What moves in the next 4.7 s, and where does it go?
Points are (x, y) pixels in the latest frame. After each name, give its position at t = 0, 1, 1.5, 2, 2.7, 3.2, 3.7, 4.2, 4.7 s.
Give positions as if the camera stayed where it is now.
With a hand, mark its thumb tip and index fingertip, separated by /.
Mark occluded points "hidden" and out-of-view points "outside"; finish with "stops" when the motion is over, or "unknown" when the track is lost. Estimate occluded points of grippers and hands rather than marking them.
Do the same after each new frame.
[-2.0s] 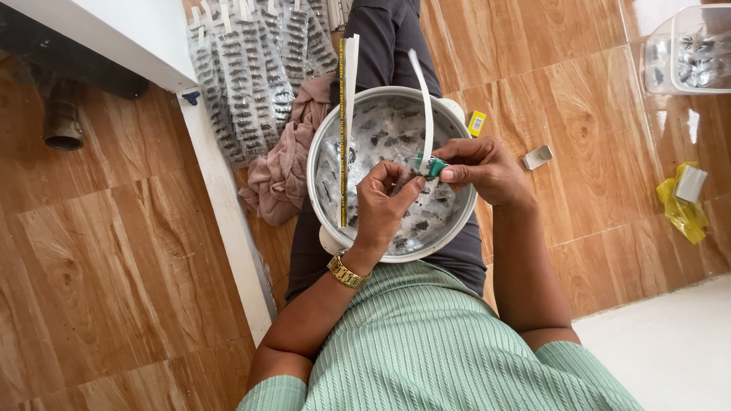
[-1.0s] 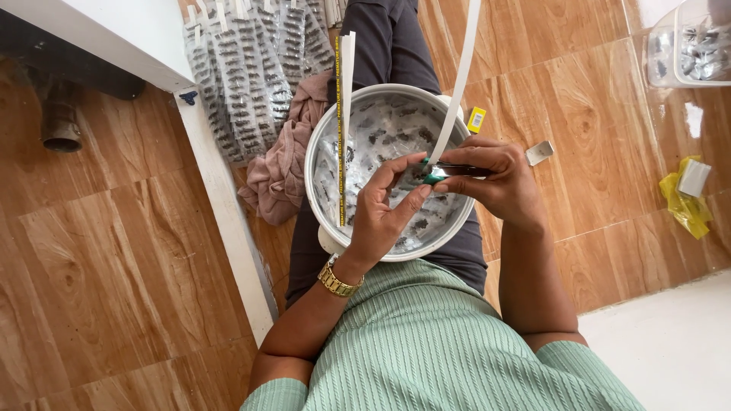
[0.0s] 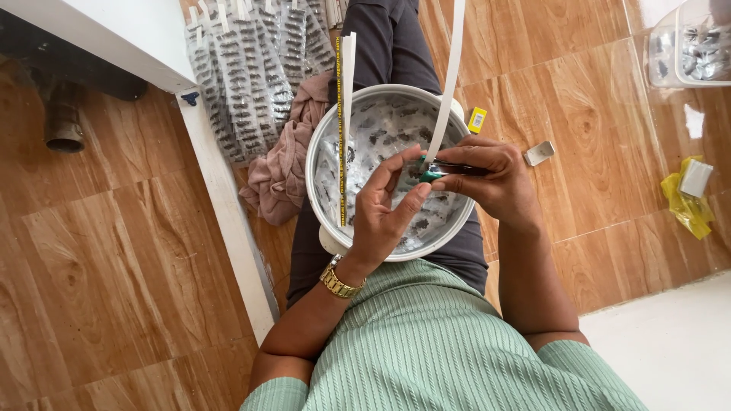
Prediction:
green and metal stapler: (441, 171) (425, 165) (424, 188) (456, 159) (494, 153) (482, 166) (480, 157) (469, 155) (474, 149)
long white strip with packets stapled on: (452, 78) (423, 92) (375, 90) (392, 93) (404, 90) (382, 84) (418, 85) (420, 74) (423, 72)
small clear packet of dark bits: hidden hidden hidden hidden (422, 156) (419, 166) (423, 175) (413, 172) (413, 169)
left hand: (427, 189)/(416, 146) (414, 182)/(401, 142) (379, 159)/(360, 133) (378, 164)/(394, 158) (396, 161)/(400, 170) (408, 172)/(406, 150) (413, 173)/(415, 166) (412, 175)/(387, 156) (422, 168)/(414, 171)
right hand: (432, 186)/(433, 159) (417, 179)/(417, 150) (422, 203)/(416, 182) (426, 179)/(434, 179) (430, 181)/(449, 136) (428, 170)/(435, 165) (427, 168)/(435, 163) (421, 163)/(427, 165) (425, 153)/(428, 154)

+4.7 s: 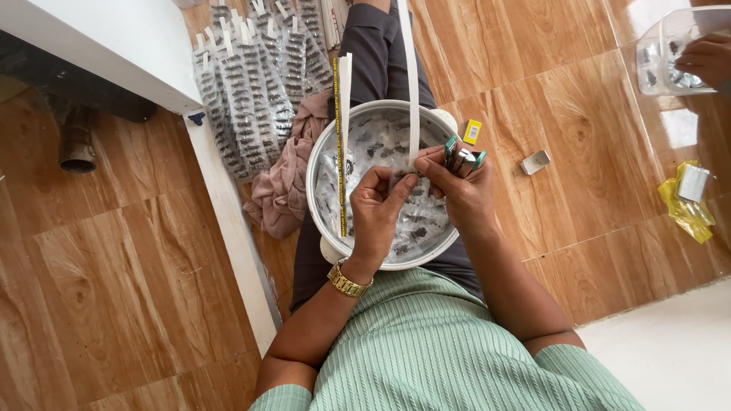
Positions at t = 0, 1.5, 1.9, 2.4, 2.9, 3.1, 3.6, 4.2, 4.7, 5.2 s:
green and metal stapler: (464, 158) (471, 142) (453, 157) (440, 163) (436, 175) (434, 176) (435, 178) (422, 179) (413, 172) (407, 211)
long white strip with packets stapled on: (412, 87) (406, 114) (410, 117) (410, 119) (422, 113) (428, 96) (428, 93) (416, 95) (416, 95) (354, 108)
left hand: (415, 177)/(407, 180) (409, 174)/(403, 187) (409, 176)/(403, 189) (411, 179)/(405, 191) (418, 184)/(412, 197) (418, 186)/(414, 197) (423, 197)/(412, 159) (408, 185)/(393, 155) (401, 186)/(378, 143) (369, 160)/(349, 137)
right hand: (417, 163)/(421, 163) (451, 144)/(436, 147) (449, 179)/(440, 174) (436, 177)/(431, 164) (428, 190)/(426, 166) (428, 192)/(426, 169) (427, 197)/(428, 169) (409, 196)/(415, 175) (409, 187)/(406, 157) (402, 241)/(410, 214)

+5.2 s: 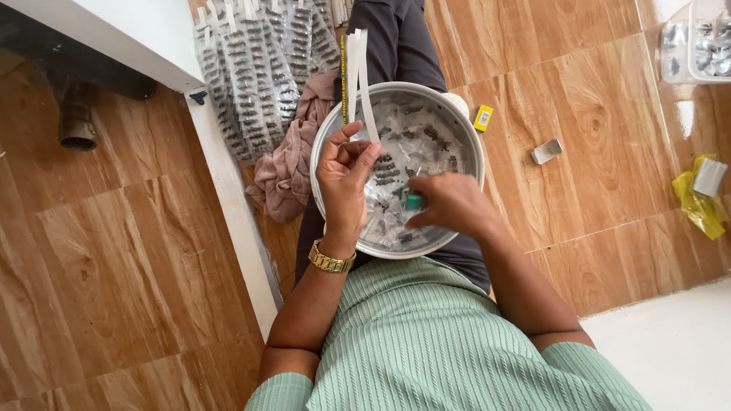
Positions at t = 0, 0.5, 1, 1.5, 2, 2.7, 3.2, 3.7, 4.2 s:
green and metal stapler: (415, 200) (418, 169) (390, 129) (464, 139) (469, 141) (522, 150) (476, 149) (489, 147) (489, 145)
long white strip with packets stapled on: (364, 91) (327, 75) (322, 72) (330, 71) (363, 76) (387, 53) (420, 51) (447, 55) (449, 52)
small clear packet of dark bits: hidden hidden hidden hidden (426, 159) (444, 153) (422, 161) stops
left hand: (378, 147)/(357, 122) (349, 141)/(322, 117) (342, 144)/(320, 120) (367, 155)/(377, 148) (386, 154)/(383, 157) (378, 151)/(408, 153) (416, 157)/(421, 161) (430, 170)/(428, 166) (438, 167)/(431, 161)
right hand: (408, 231)/(417, 203) (419, 181)/(423, 171) (385, 140)/(389, 135) (422, 160)/(430, 158) (420, 170)/(436, 142) (470, 143)/(468, 146) (429, 150)/(429, 146) (428, 153)/(438, 153) (433, 141)/(442, 141)

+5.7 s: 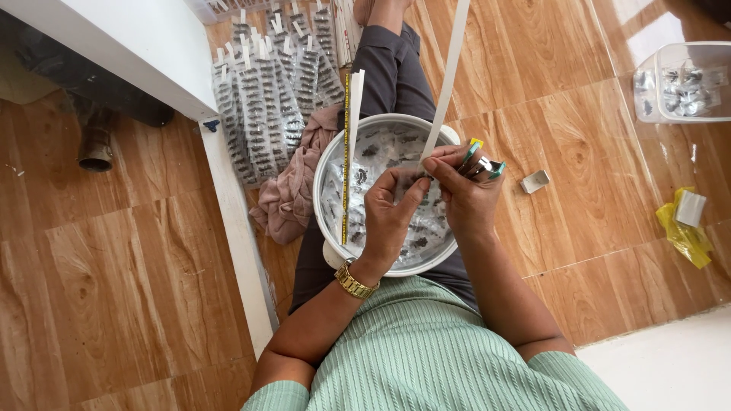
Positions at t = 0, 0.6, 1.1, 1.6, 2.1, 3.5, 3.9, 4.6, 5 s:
green and metal stapler: (481, 164) (468, 157) (450, 166) (440, 176) (443, 183) (428, 170) (412, 184) (460, 169) (462, 172)
long white strip with packets stapled on: (448, 85) (417, 116) (416, 112) (425, 112) (452, 95) (418, 108) (356, 92) (415, 102) (450, 111)
left hand: (427, 178)/(424, 180) (415, 176)/(412, 181) (416, 178)/(410, 187) (424, 185)/(417, 192) (429, 192)/(421, 193) (416, 186)/(391, 150) (367, 164)/(341, 141) (407, 180)/(403, 180) (412, 188)/(406, 189)
right hand: (426, 160)/(436, 160) (492, 131)/(440, 134) (456, 182)/(450, 162) (437, 190)/(434, 171) (436, 196)/(436, 175) (424, 185)/(426, 164) (396, 206)/(414, 194) (420, 180)/(426, 179) (412, 189)/(426, 166)

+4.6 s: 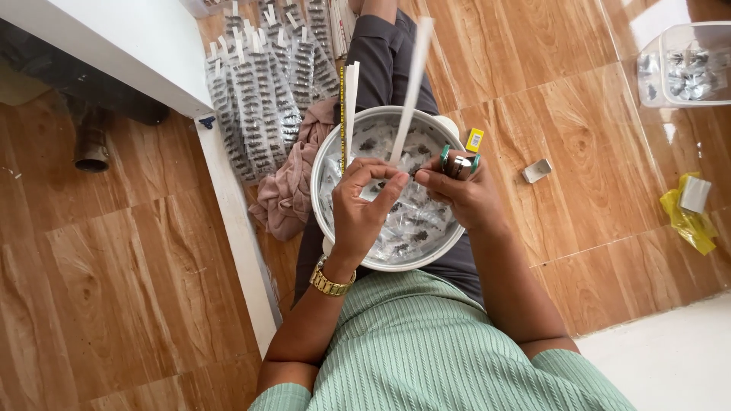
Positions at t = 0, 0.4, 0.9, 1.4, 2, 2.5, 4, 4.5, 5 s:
green and metal stapler: (459, 163) (462, 167) (462, 178) (471, 171) (472, 161) (478, 161) (481, 155) (459, 160) (456, 176)
long white strip with packets stapled on: (411, 96) (448, 103) (459, 116) (462, 94) (436, 96) (437, 90) (439, 86) (425, 98) (434, 101)
left hand: (404, 177)/(401, 176) (410, 184)/(404, 186) (420, 188)/(412, 190) (412, 184)/(412, 183) (422, 185)/(416, 164) (416, 183)/(399, 155) (429, 187)/(425, 190) (423, 183)/(418, 188) (428, 191)/(420, 189)
right hand: (419, 176)/(424, 174) (410, 186)/(424, 162) (419, 191)/(423, 181) (416, 187)/(430, 173) (420, 183)/(434, 170) (422, 175)/(436, 171) (424, 169)/(442, 168) (462, 166)/(443, 165) (453, 195)/(447, 165)

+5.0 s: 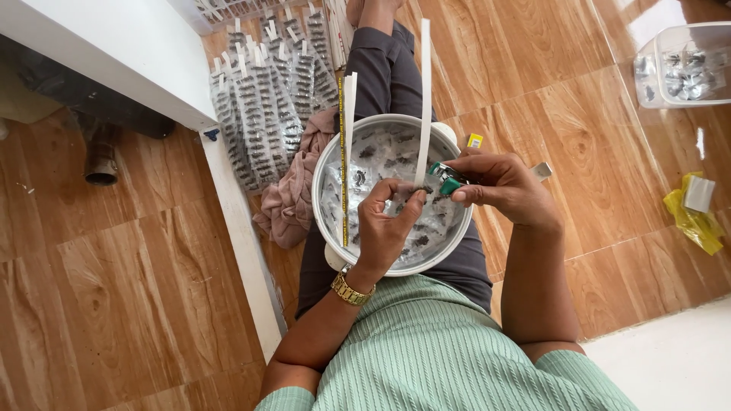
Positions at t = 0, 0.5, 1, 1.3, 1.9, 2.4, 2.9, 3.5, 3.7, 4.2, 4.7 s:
green and metal stapler: (450, 179) (443, 175) (445, 191) (444, 191) (444, 196) (429, 184) (450, 160) (390, 172) (428, 162) (444, 173) (412, 225)
long white strip with packets stapled on: (426, 107) (423, 99) (466, 98) (472, 99) (456, 104) (435, 102) (386, 97) (342, 96) (339, 92) (401, 112) (372, 120)
small clear packet of dark bits: hidden hidden hidden hidden hidden hidden hidden hidden (393, 175) (405, 185) hidden
left hand: (423, 194)/(415, 193) (422, 192)/(412, 193) (431, 198)/(421, 197) (433, 202)/(423, 198) (432, 209)/(415, 169) (424, 198)/(398, 157) (390, 178)/(372, 156) (344, 173)/(329, 155) (341, 172)/(354, 172) (392, 177)/(393, 178) (376, 174)/(379, 185)
right hand: (448, 198)/(441, 169) (436, 193)/(437, 159) (437, 210)/(434, 184) (440, 209)/(436, 186) (438, 211)/(436, 185) (424, 197)/(424, 176) (423, 184)/(427, 167) (384, 185)/(396, 187) (402, 175)/(411, 181) (412, 188)/(420, 189) (394, 202)/(391, 187)

